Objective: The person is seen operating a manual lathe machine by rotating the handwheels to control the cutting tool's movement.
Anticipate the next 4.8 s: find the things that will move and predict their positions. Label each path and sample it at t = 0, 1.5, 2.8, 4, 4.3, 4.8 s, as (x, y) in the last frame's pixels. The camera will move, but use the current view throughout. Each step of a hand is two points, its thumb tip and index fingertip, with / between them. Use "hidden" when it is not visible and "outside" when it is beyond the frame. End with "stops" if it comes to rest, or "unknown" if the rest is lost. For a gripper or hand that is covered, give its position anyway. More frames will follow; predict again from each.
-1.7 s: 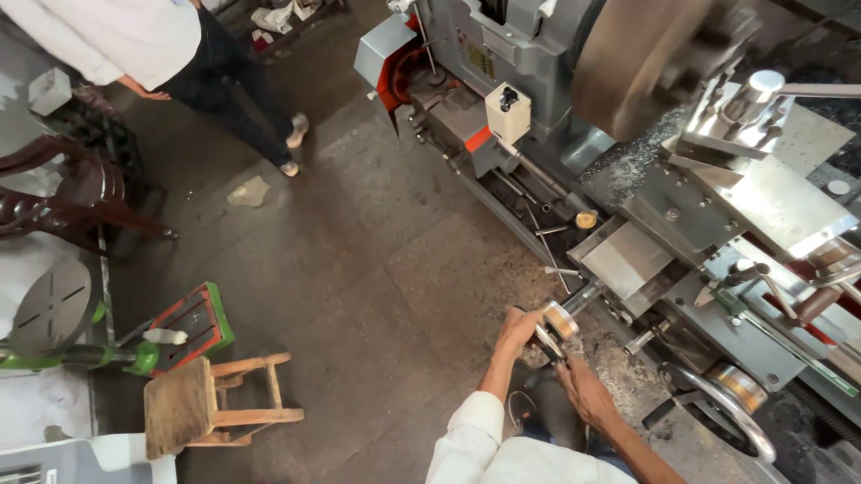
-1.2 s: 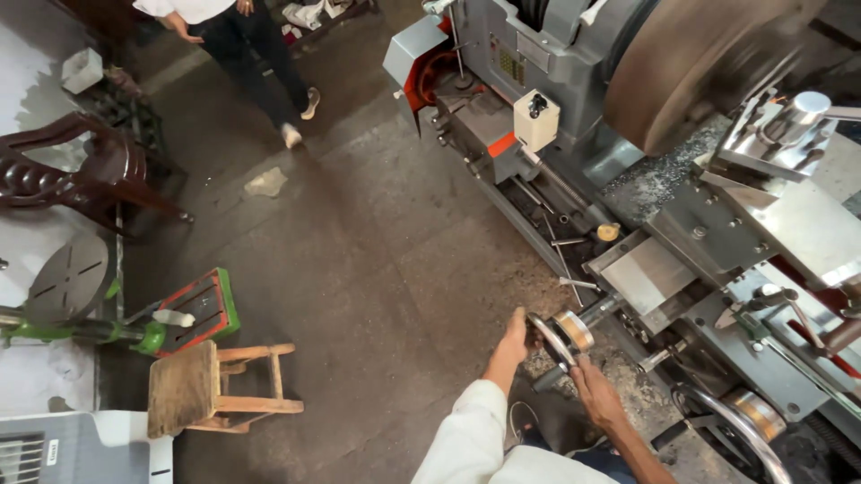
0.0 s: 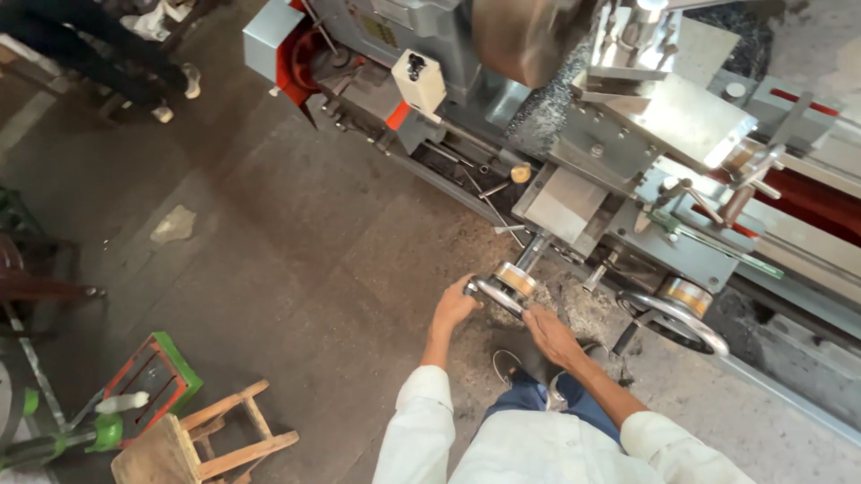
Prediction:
left hand: (481, 305)/(474, 273) (533, 314)/(515, 314) (469, 281)/(506, 309) (485, 312)/(485, 306) (489, 306)/(478, 293) (541, 328)/(519, 309)
right hand: (527, 316)/(529, 318) (546, 300)/(546, 301) (518, 315)/(526, 318) (527, 319)/(526, 313) (508, 304)/(516, 305) (475, 285)/(500, 295)

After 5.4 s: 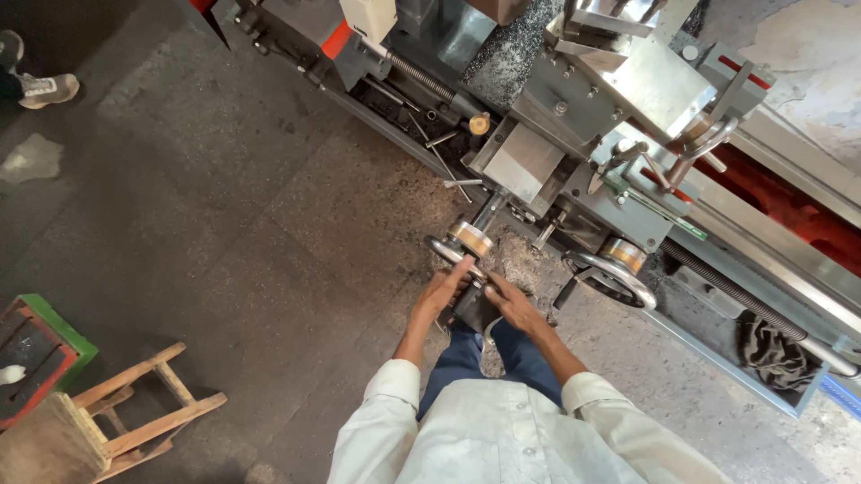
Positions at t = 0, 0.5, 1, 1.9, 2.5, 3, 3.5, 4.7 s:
left hand: (465, 261)/(468, 280) (434, 243)/(443, 265) (442, 266)/(424, 231) (435, 259)/(412, 242) (486, 280)/(451, 259) (487, 276)/(468, 272) (446, 242)/(469, 276) (428, 257)/(421, 228)
right hand: (487, 287)/(486, 270) (474, 270)/(481, 271) (446, 254)/(464, 257) (462, 265)/(474, 265) (503, 194)/(521, 175) (474, 207)/(474, 194) (485, 269)/(480, 259) (482, 267)/(484, 267)

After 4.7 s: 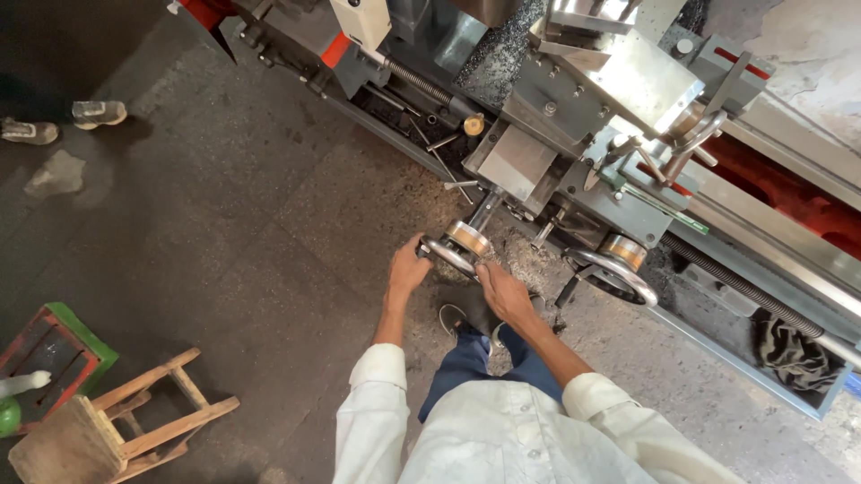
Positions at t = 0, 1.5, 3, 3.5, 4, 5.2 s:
left hand: (428, 262)/(422, 233) (489, 277)/(467, 273) (461, 271)/(431, 227) (431, 256)/(433, 237) (461, 283)/(434, 253) (483, 271)/(473, 282)
right hand: (479, 270)/(483, 270) (503, 261)/(508, 261) (459, 253)/(472, 255) (491, 274)/(493, 273) (466, 268)/(477, 268) (492, 274)/(487, 271)

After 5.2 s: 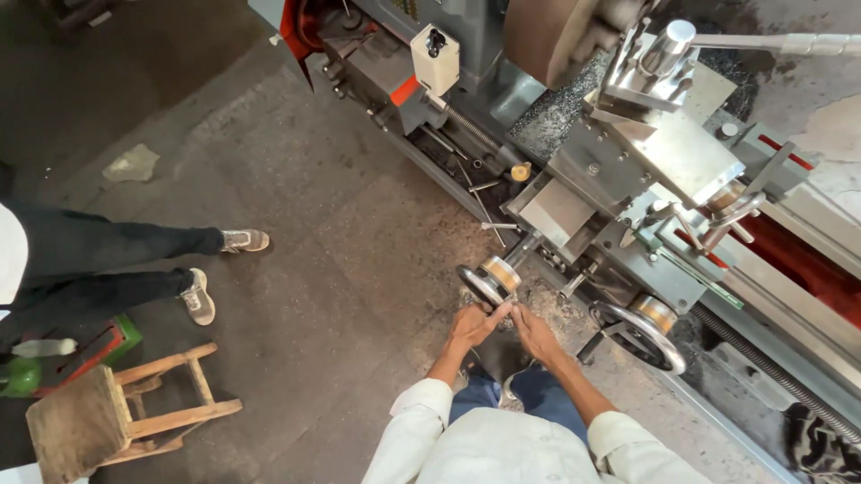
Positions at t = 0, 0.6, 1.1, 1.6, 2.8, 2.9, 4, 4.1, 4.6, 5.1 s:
left hand: (508, 307)/(495, 317) (468, 278)/(496, 312) (475, 303)/(450, 270) (467, 304)/(454, 266) (465, 316)/(448, 282) (483, 321)/(460, 286) (508, 306)/(493, 306) (505, 304)/(492, 315) (488, 294)/(488, 317) (445, 256)/(448, 282)
right hand: (516, 311)/(511, 309) (508, 317)/(506, 304) (490, 304)/(499, 307) (498, 308)/(507, 308) (490, 302)/(500, 304) (486, 299)/(497, 303) (524, 290)/(526, 291) (539, 292)/(540, 295) (564, 236)/(579, 216) (519, 156)/(520, 147)

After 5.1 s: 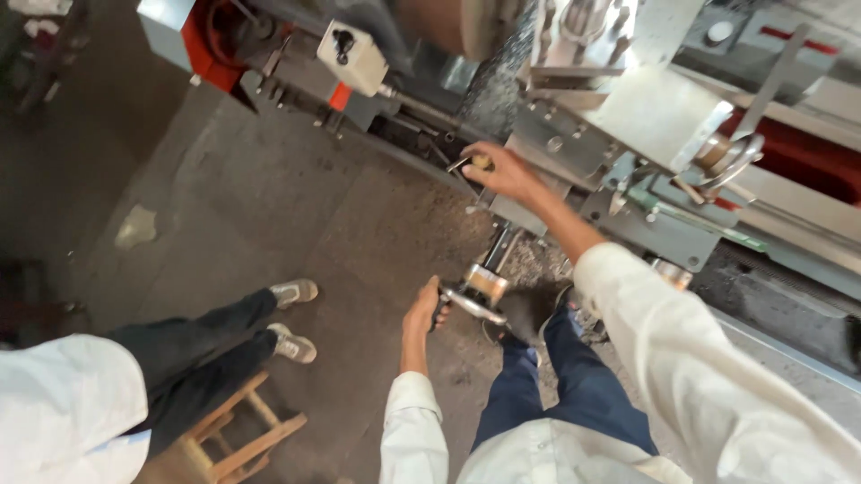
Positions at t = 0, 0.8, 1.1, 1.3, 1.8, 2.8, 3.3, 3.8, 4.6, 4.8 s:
chrome cross-slide handwheel with brass dial: (474, 304) (485, 285) (485, 285) (485, 285) (485, 285) (485, 285) (480, 297) (465, 310) (473, 308) (466, 306)
small chrome compound-slide handwheel: (735, 161) (735, 161) (722, 137) (715, 137) (713, 136) (767, 137) (749, 135) (741, 158) stops
left hand: (433, 275)/(445, 301) (655, 188)/(685, 202) (693, 123)/(744, 112) (688, 122)/(723, 119) (689, 113)/(709, 112) (636, 201)/(640, 198) (440, 285)/(459, 303) (468, 322)/(459, 325) (486, 328)/(484, 313) (447, 297)/(466, 304)
right hand: (464, 171)/(464, 154) (731, 179)/(774, 118) (708, 158)/(733, 109) (703, 159)/(736, 101) (702, 159)/(725, 107) (783, 168)/(785, 140) (765, 163)/(749, 110) (599, 181)/(587, 170) (445, 312)/(459, 301) (445, 321)/(456, 304)

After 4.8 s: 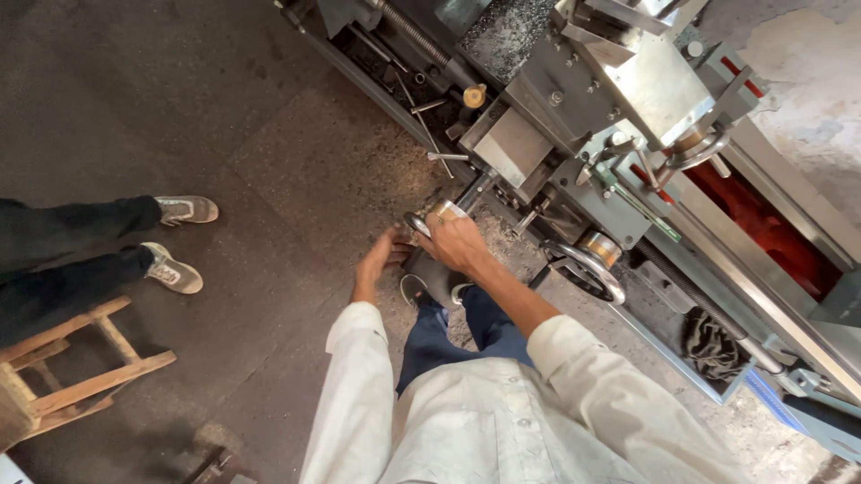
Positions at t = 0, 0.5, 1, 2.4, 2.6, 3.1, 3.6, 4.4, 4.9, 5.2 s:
left hand: (400, 229)/(413, 243) (396, 201)/(413, 236) (422, 218)/(405, 237) (465, 292)/(444, 252) (464, 293)/(446, 251) (445, 280)/(437, 244) (418, 242)/(421, 227) (408, 199)/(416, 233) (405, 198)/(408, 238) (406, 202)/(407, 242)
right hand: (419, 237)/(433, 223) (439, 253)/(456, 245) (470, 262)/(470, 244) (401, 219)/(410, 207) (404, 220)/(412, 207) (411, 223)/(415, 209) (420, 232)/(419, 207) (450, 251)/(453, 217) (448, 247)/(456, 232) (447, 250)/(458, 245)

